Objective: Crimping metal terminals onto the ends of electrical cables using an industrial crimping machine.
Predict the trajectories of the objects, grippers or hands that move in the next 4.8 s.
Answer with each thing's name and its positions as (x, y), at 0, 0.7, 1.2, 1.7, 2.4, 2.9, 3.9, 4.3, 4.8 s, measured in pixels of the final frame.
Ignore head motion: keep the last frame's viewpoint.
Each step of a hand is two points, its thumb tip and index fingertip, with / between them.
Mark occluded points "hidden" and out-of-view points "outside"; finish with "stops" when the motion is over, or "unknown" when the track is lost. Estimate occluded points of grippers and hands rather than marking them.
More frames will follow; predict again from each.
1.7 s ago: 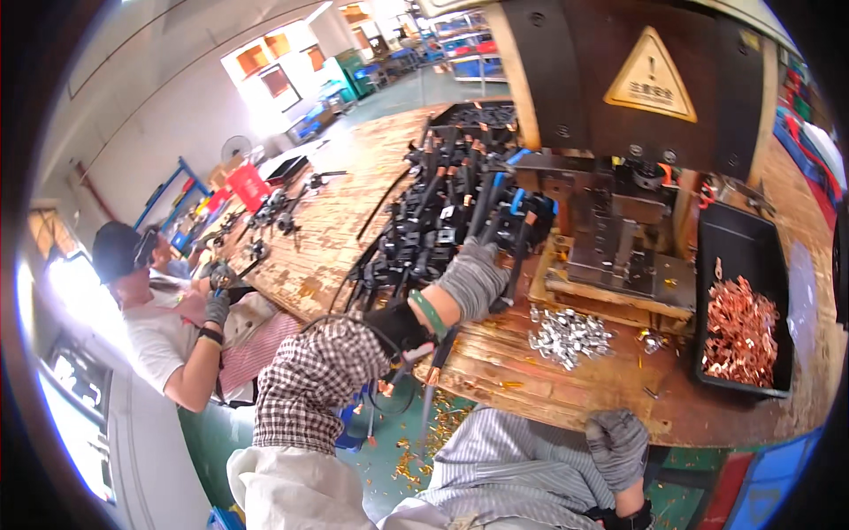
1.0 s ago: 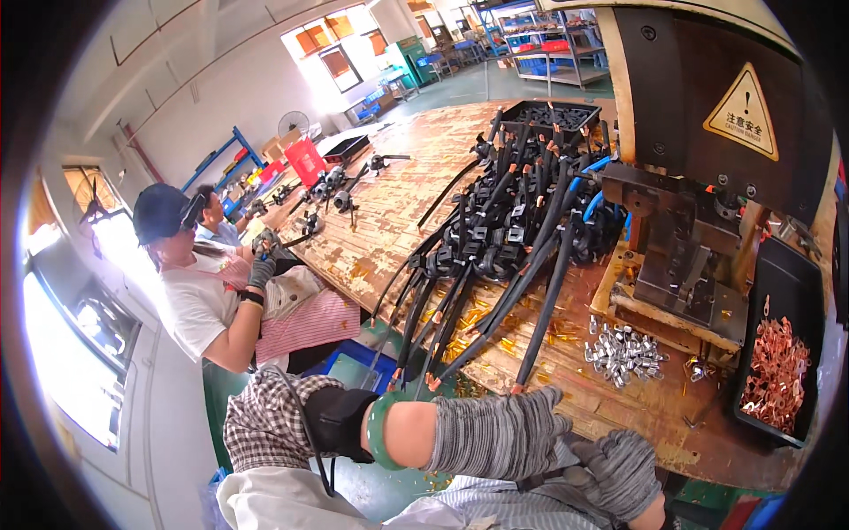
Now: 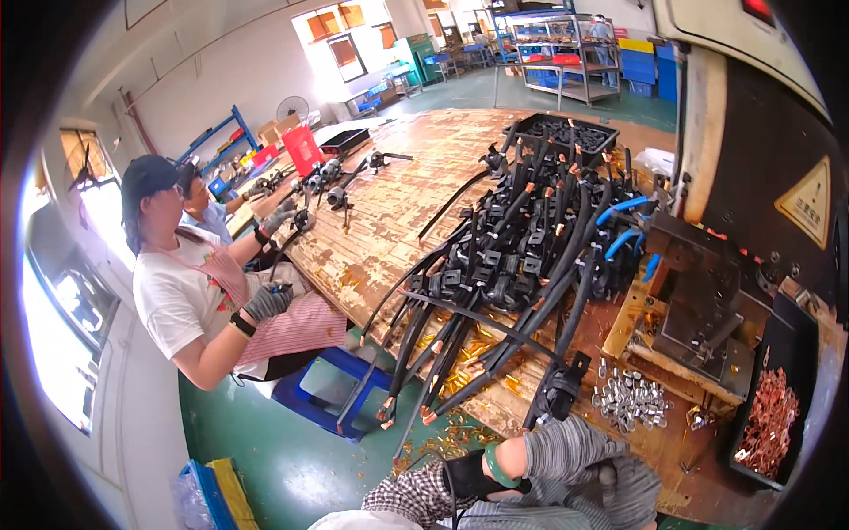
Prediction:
left hand: (594, 471)/(624, 447) (604, 480)/(614, 465) (591, 477)/(605, 461) (607, 486)/(622, 466) (614, 485)/(630, 469) (620, 476)/(640, 461) (620, 466)/(634, 451) stops
right hand: (598, 474)/(611, 461) (612, 490)/(624, 474) (611, 488)/(625, 472) (607, 488)/(622, 473) (616, 486)/(630, 470) (627, 478)/(643, 459) (652, 447)/(633, 464) stops

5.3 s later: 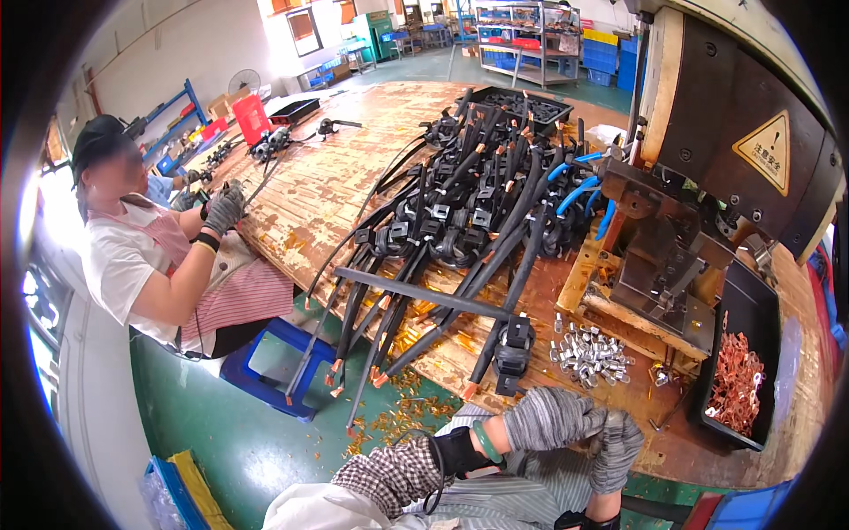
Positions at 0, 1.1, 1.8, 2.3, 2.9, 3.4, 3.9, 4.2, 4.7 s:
left hand: (584, 426)/(602, 410) (583, 422)/(601, 398) (335, 273)/(337, 262) (318, 280)/(316, 269) (305, 299)/(307, 287) (317, 355)/(313, 352) (344, 388)/(332, 383) (342, 383)/(338, 387) (317, 391)/(329, 396)
right hand: (615, 412)/(600, 431) (590, 422)/(607, 405) (575, 427)/(586, 418) (577, 426)/(588, 418) (582, 424)/(592, 415) stops

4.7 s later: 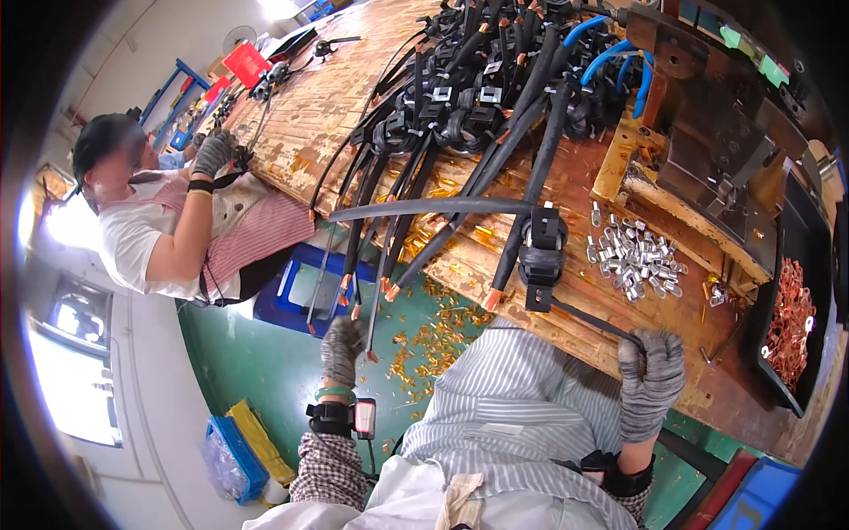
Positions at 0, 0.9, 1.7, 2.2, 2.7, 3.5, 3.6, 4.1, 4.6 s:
left hand: (339, 313)/(355, 317) (346, 304)/(359, 309) (363, 311)/(349, 305) (352, 294)/(359, 305) (344, 295)/(356, 314) (364, 345)/(378, 357) (367, 344)/(378, 358) (373, 341)/(377, 360) (356, 351)/(357, 359)

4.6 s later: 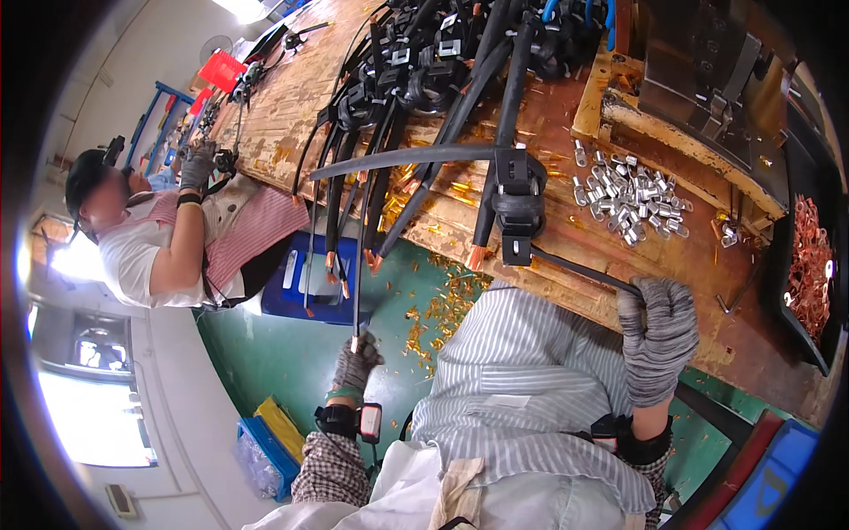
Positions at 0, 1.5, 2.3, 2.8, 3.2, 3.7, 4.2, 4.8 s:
left hand: (361, 333)/(364, 340) (359, 245)/(363, 271) (351, 276)/(341, 269) (369, 252)/(362, 248) (354, 253)/(345, 257) (348, 250)/(352, 263) (369, 272)/(364, 304) (376, 255)/(371, 255)

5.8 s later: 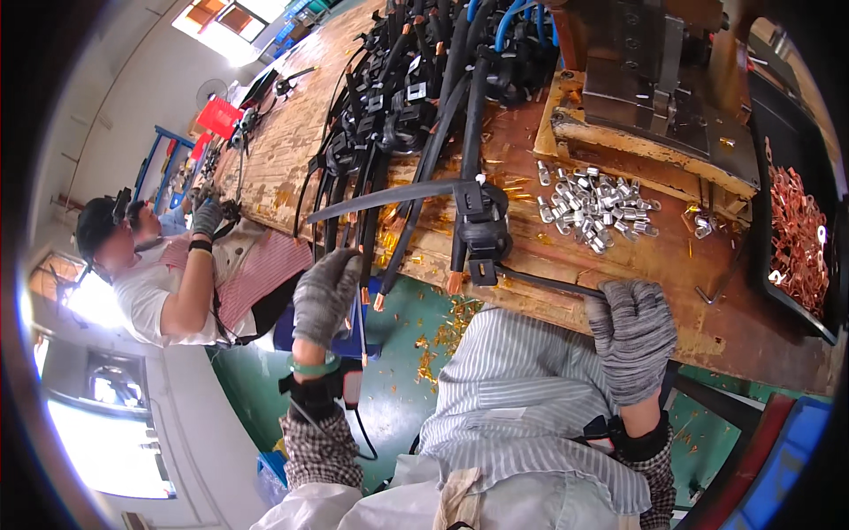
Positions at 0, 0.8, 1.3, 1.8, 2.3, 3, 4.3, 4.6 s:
left hand: (355, 264)/(350, 258) (346, 209)/(341, 203) (308, 225)/(313, 225) (349, 205)/(353, 207) (337, 205)/(344, 208) (341, 207)/(345, 218) (394, 226)/(394, 219) (395, 223)/(391, 222)

